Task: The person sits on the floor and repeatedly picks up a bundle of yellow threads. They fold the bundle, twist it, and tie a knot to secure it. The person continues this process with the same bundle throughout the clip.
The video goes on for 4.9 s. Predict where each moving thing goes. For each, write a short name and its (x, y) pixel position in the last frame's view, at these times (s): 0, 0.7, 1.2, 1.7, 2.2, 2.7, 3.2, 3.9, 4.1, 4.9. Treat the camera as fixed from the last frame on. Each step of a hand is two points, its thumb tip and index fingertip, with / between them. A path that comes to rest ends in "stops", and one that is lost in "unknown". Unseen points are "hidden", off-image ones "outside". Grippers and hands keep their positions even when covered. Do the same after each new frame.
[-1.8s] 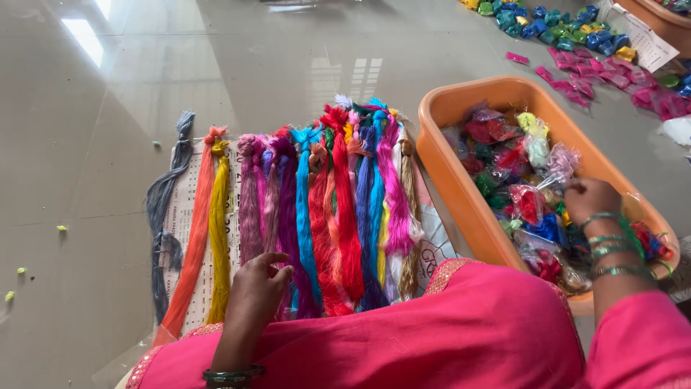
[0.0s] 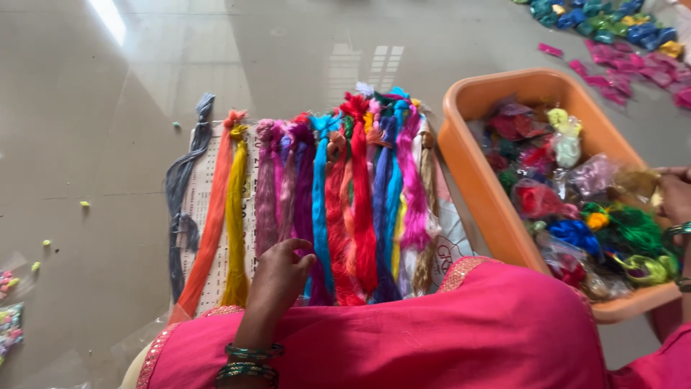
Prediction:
golden-yellow thread bundle: hidden (346, 222) (348, 220) (432, 186) (418, 203) (399, 208) (388, 215) (368, 217) (368, 214) (332, 222)
small clear plastic bag: hidden (345, 219) (349, 215) (312, 218) hidden hidden hidden hidden hidden hidden
left hand: (313, 254)/(308, 244) (326, 226)/(347, 218) (327, 222)/(345, 222) (296, 220)/(314, 216) (100, 304)/(110, 297) outside/(164, 388) (183, 386)/(194, 381) (309, 234)/(282, 204) (365, 229)/(344, 209) (321, 224)/(330, 216)

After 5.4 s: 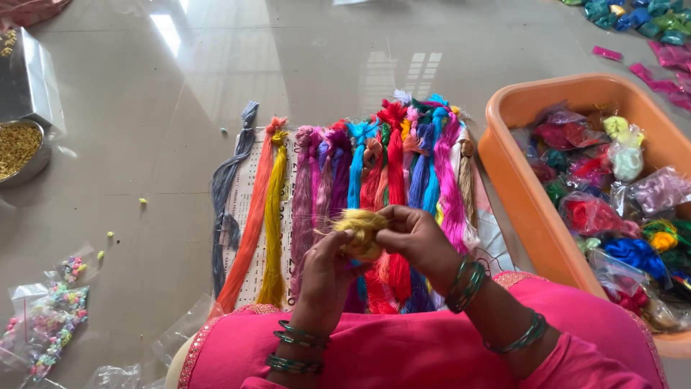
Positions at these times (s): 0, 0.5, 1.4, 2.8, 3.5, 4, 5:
golden-yellow thread bundle: (361, 232) (373, 234) (383, 227) (379, 233) (365, 237) (374, 241) (367, 233)
left hand: (342, 233)/(357, 230) (338, 229)/(353, 225) (357, 244)/(359, 224) (368, 246)/(371, 254) (370, 242)/(373, 242) (374, 258)/(370, 240) (373, 242)/(367, 232)
right hand: (376, 234)/(368, 220) (392, 219)/(375, 207) (404, 212)/(393, 203) (425, 207)/(406, 208) (372, 235)/(367, 225) (383, 233)/(378, 223) (374, 238)/(373, 226)

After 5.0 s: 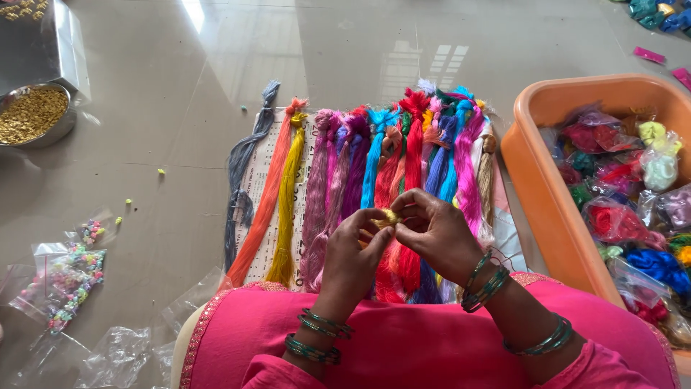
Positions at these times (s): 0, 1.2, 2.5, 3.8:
golden-yellow thread bundle: (387, 219) (387, 230) (373, 245) (387, 220)
left hand: (392, 230)/(386, 219) (386, 227)/(386, 230) (361, 216)/(362, 226) (337, 199)/(334, 204)
right hand: (394, 225)/(393, 214) (395, 231)/(390, 224) (390, 213)/(367, 215) (419, 199)/(387, 211)

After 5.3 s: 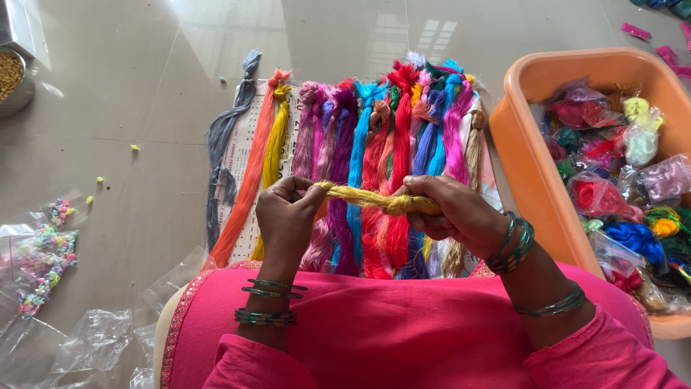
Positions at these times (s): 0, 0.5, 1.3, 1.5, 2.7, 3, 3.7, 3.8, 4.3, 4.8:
golden-yellow thread bundle: (376, 200) (373, 207) (355, 215) (357, 212) (364, 215) (361, 221) (361, 213) (364, 217) (371, 211) (358, 208)
left hand: (324, 182)/(321, 187) (321, 181)/(318, 185) (348, 201)/(350, 202) (354, 203)/(353, 207) (360, 200)/(362, 203) (359, 203)/(359, 210) (360, 201)/(360, 205) (358, 198)/(361, 203) (368, 201)/(373, 204) (364, 206)/(360, 218)
right hand: (412, 179)/(395, 214) (409, 180)/(380, 200) (370, 206)/(361, 192) (366, 218)/(359, 203) (377, 203)/(370, 195) (377, 201)/(368, 191) (368, 210)/(370, 202) (379, 202)/(374, 196) (385, 200)/(377, 191) (367, 217)/(363, 200)

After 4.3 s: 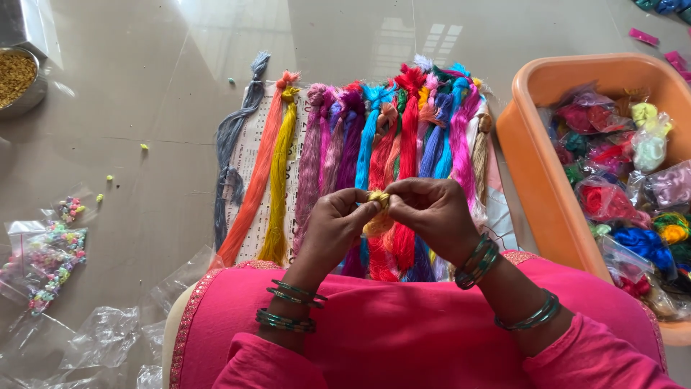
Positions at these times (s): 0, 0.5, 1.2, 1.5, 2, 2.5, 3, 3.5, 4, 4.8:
golden-yellow thread bundle: (378, 212) (365, 209) (371, 232) (372, 222) (375, 219) (371, 219) (371, 208) (380, 201) (383, 200) (380, 194)
left hand: (375, 202)/(380, 205) (371, 206)/(367, 218) (370, 213)/(370, 220) (375, 210)/(374, 210) (365, 205)/(371, 216) (359, 203)/(364, 213) (355, 198)/(363, 208) (367, 198)/(373, 206) (360, 199)/(361, 207) (350, 194)/(349, 197)
right hand: (392, 201)/(385, 192) (375, 217)/(371, 200) (378, 224)/(385, 219) (381, 219)/(380, 210) (384, 210)/(378, 210) (386, 210)/(383, 205) (385, 217)/(374, 194) (401, 187)/(387, 190) (394, 197)/(387, 200) (416, 174)/(403, 210)

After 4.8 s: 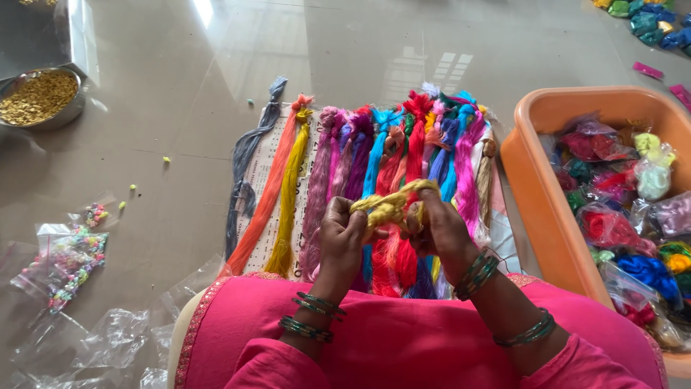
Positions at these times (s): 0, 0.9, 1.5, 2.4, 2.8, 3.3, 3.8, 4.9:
golden-yellow thread bundle: (390, 207) (387, 214) (412, 216) (414, 203) (423, 201) (447, 190) (461, 193) (390, 220)
left hand: (361, 206)/(360, 209) (339, 197)/(345, 196) (389, 230)/(393, 231) (378, 229)/(385, 226) (379, 235)/(386, 235) (349, 230)/(342, 209) (350, 226)/(343, 205) (376, 219)/(385, 216)
right hand: (425, 190)/(411, 224) (443, 185)/(423, 214) (451, 171)/(428, 195) (453, 193)/(438, 187) (500, 165)/(480, 169) (537, 156)/(513, 158) (538, 164)/(510, 166) (468, 197)/(449, 203)

